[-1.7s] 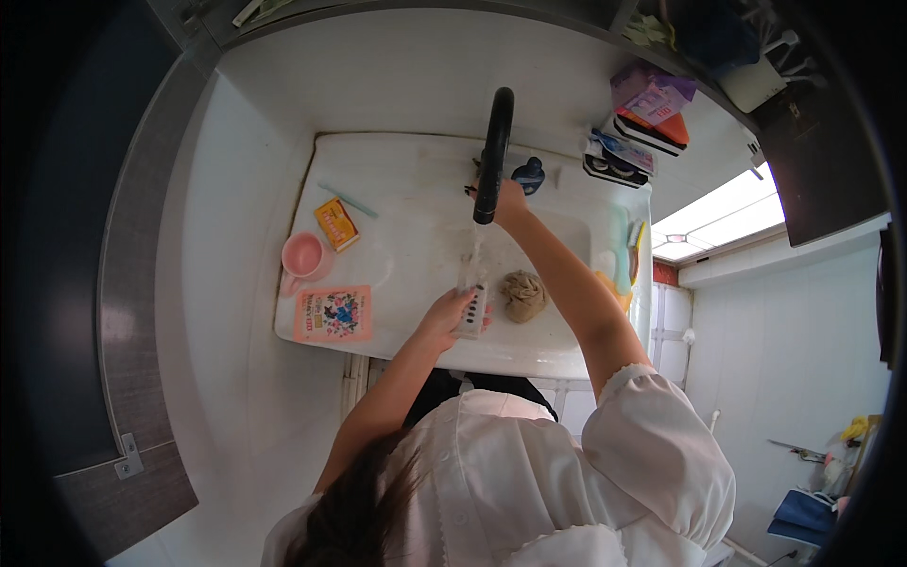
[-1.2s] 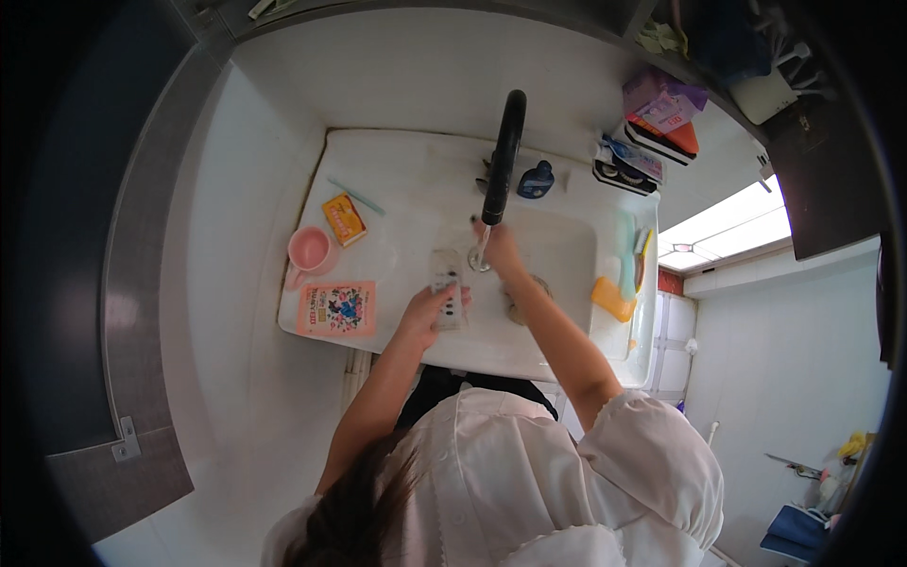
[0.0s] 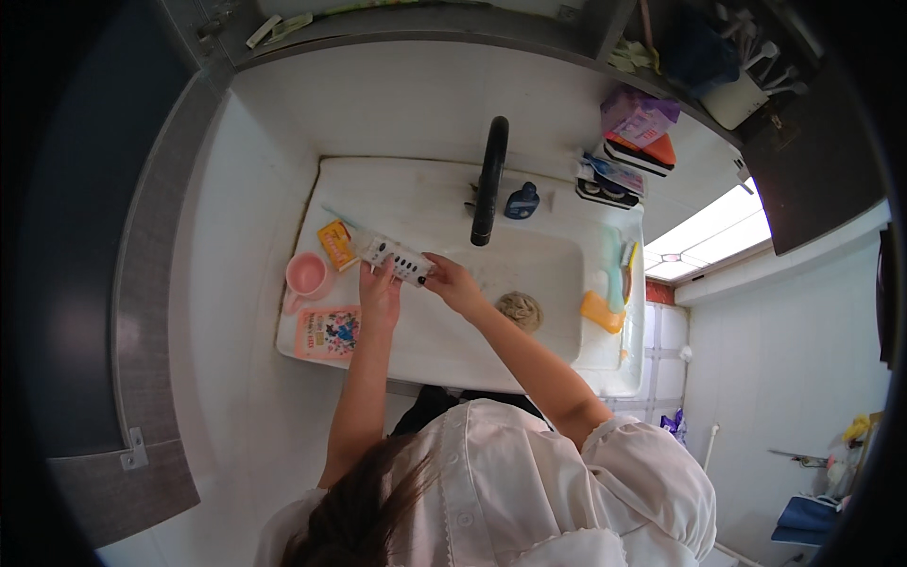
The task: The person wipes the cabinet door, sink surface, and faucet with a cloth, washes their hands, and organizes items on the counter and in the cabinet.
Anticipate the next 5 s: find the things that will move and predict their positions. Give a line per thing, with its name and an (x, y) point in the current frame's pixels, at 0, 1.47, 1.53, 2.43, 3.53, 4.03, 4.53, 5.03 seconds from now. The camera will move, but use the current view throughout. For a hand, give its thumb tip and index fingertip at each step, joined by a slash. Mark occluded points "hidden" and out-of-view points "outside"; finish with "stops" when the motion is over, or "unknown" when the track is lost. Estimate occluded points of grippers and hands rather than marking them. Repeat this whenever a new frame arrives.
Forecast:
white press-on nail case: (398, 261) (446, 274) (450, 272) (496, 19) (535, 17) stops
pink detergent pouch: (330, 333) (330, 333) (330, 333) (330, 333) (330, 333) (321, 338) (384, 293) (475, 306)
left hand: (387, 261)/(376, 245) (417, 257)/(419, 247) (426, 264)/(432, 254) (495, 9)/(490, 10) (417, 316)/(410, 291) (359, 329)/(345, 312) (362, 321)/(369, 295) (455, 285)/(457, 280)
right hand: (424, 286)/(423, 257) (479, 267)/(471, 269) (483, 267)/(474, 270) (534, 36)/(522, 24) (453, 329)/(450, 308) (391, 321)/(392, 327) (414, 283)/(415, 266) (471, 216)/(477, 209)

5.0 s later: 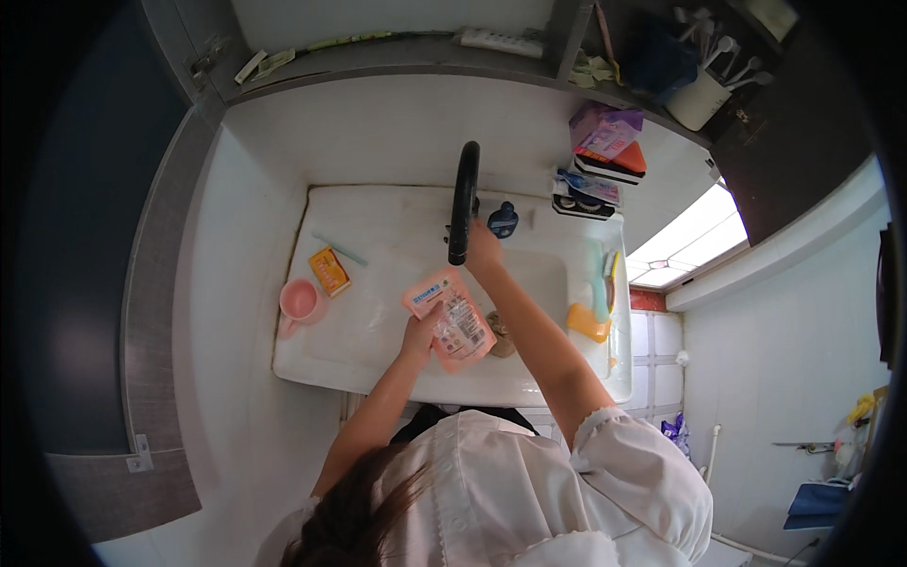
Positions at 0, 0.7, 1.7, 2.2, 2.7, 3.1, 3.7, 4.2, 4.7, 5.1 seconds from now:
pink detergent pouch: (449, 319) (463, 313) (440, 322) (465, 354) (475, 347) (459, 326) (428, 320) (435, 319) (372, 227) outside
left hand: (441, 304)/(443, 300) (455, 298)/(455, 293) (451, 330)/(433, 309) (460, 337)/(455, 327) (463, 323)/(454, 317) (445, 313)/(440, 311) (415, 313)/(411, 305) (424, 323)/(418, 304) (389, 255)/(383, 218) (401, 42)/(390, 31)
right hand: (453, 238)/(459, 231) (450, 244)/(457, 220) (436, 324)/(437, 315) (413, 320)/(424, 316) (419, 306)/(416, 288) (433, 237)/(427, 235) (440, 321)/(435, 317) (443, 315)/(447, 310) (403, 236)/(408, 232) outside

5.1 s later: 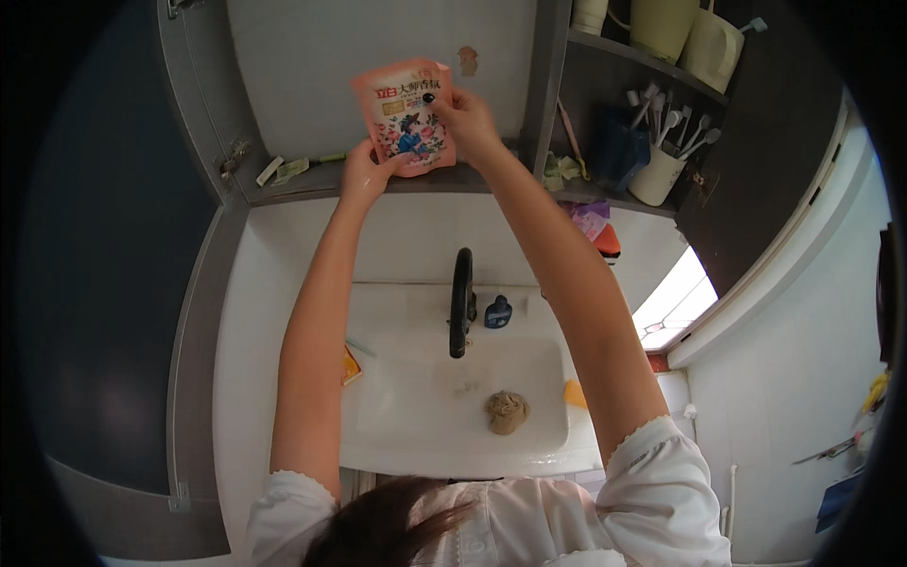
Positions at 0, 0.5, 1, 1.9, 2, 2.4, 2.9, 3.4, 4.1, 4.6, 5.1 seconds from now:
pink detergent pouch: (407, 118) (402, 109) (404, 145) stops
yellow packet: (350, 367) (350, 367) (350, 367) (339, 357) (349, 353) (390, 383) (390, 382) (399, 379) (407, 375) (419, 375) (436, 357)
left hand: (403, 157)/(393, 145) (397, 157)/(368, 125) (371, 355)/(347, 336) (361, 373)/(348, 355) (365, 371)/(357, 355) (391, 407)/(392, 392) (377, 405)/(378, 400) (381, 397)/(385, 391) (382, 380)/(387, 366) (400, 374)/(405, 363) (370, 378)/(378, 377)
right hand: (430, 103)/(426, 98) (423, 121)/(433, 101) (392, 405)/(381, 388) (410, 407)/(402, 392) (415, 394)/(412, 379) (394, 374)/(403, 371) (398, 398)/(400, 386) (414, 379)/(421, 354) (423, 378)/(426, 362) (434, 379)/(432, 367) (452, 360)/(465, 346)

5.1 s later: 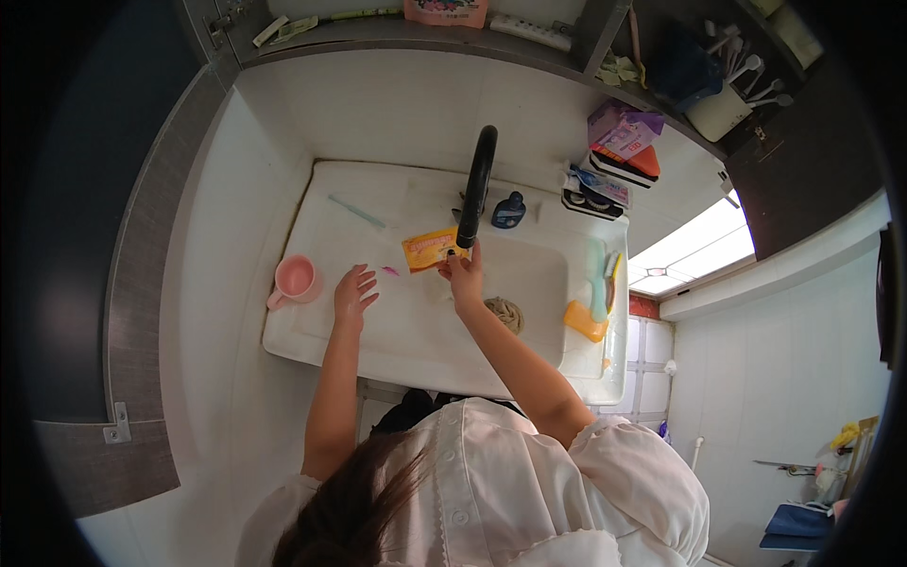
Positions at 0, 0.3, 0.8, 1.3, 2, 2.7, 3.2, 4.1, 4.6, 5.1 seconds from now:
yellow packet: (434, 249) (404, 267) (401, 272) (403, 270) (398, 265) (328, 72) (364, 13) stops
black swivel faucet: (480, 174) (480, 174) (480, 174) (480, 174) (480, 174) (480, 174) (472, 177) (433, 139) stops
left hand: (357, 266)/(366, 267) (394, 279)/(392, 278) (392, 286)/(380, 270) (385, 284)/(379, 271) (379, 282)/(383, 273) (290, 96)/(298, 93) (320, 18)/(294, 12) (373, 272)/(389, 289) (383, 278)/(396, 297) (368, 279)/(382, 294)
right hand: (451, 255)/(466, 242) (424, 275)/(432, 261) (416, 283)/(421, 260) (436, 267)/(432, 255) (427, 262)/(425, 258) (430, 256)/(438, 231) (459, 262)/(470, 242) (443, 214)/(446, 192) (454, 223)/(444, 207) (437, 235)/(434, 213)

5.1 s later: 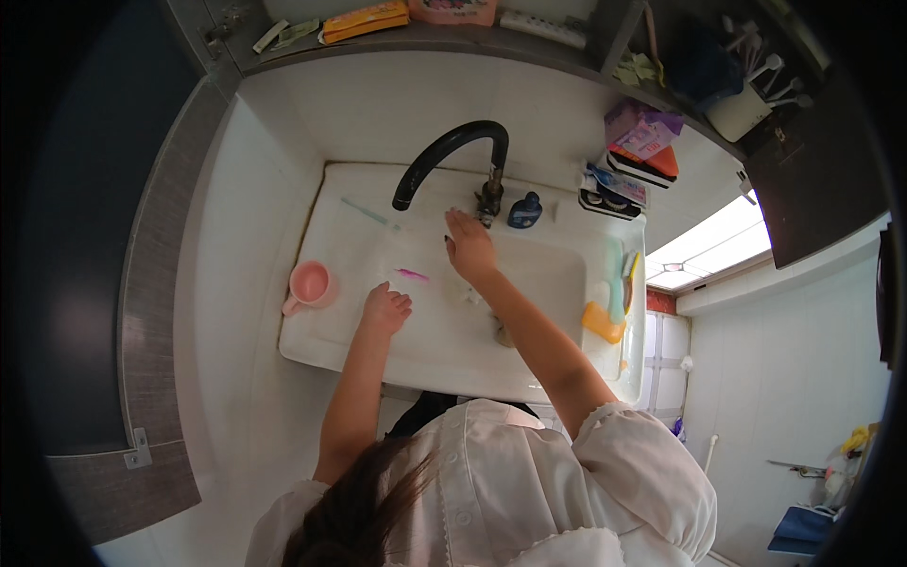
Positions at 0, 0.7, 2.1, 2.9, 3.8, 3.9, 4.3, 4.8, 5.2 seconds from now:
light green toothbrush: (366, 211) (366, 211) (366, 211) (366, 211) (366, 211) (366, 211) (366, 211) (364, 205) (365, 239)
left hand: (384, 282)/(398, 296) (365, 242)/(378, 243) (378, 255)/(397, 268) (353, 256)/(372, 242) (386, 253)/(408, 247) (379, 275)/(396, 272) (392, 290)/(402, 288) (377, 289)/(388, 290) (363, 283)/(372, 283)
right hand: (453, 237)/(450, 215) (385, 246)/(385, 234) (429, 262)/(426, 269) (355, 244)/(358, 240) (372, 247)/(390, 238) (361, 248)/(381, 232) (404, 220)/(397, 228) (400, 223)/(394, 227) (389, 244)/(387, 251)

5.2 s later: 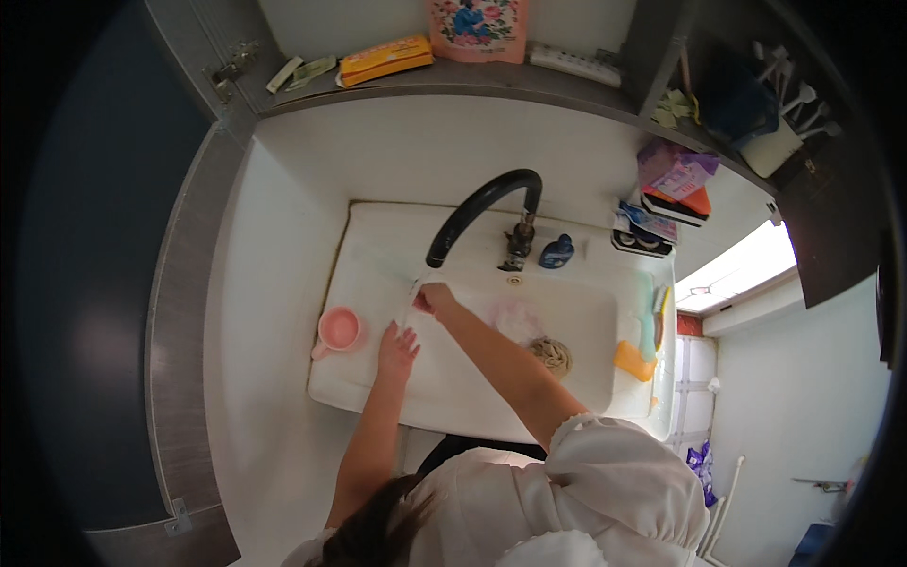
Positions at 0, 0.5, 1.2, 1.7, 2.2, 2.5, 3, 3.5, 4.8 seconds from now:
light green toothbrush: (400, 286) (447, 334) (439, 308) (461, 320) (330, 324) (333, 308) (335, 311) (335, 311) hidden
dark blue bottle: (557, 252) (557, 252) (557, 252) (557, 252) (557, 252) (557, 252) (557, 252) (568, 252) (395, 275)
left hand: (396, 323)/(405, 323) (440, 309)/(450, 308) (438, 306)/(440, 298) (452, 326)/(452, 319) (337, 320)/(326, 318) (339, 316)/(330, 320) (436, 305)/(436, 300) (444, 324)/(438, 315) (407, 279)/(398, 263)
right hand: (422, 283)/(420, 290) (466, 327)/(470, 305) (439, 302)/(440, 295) (461, 317)/(461, 309) (417, 322)/(408, 305) (400, 308)/(395, 298) (469, 283)/(471, 274) (561, 260)/(571, 241) (466, 298)/(464, 283)

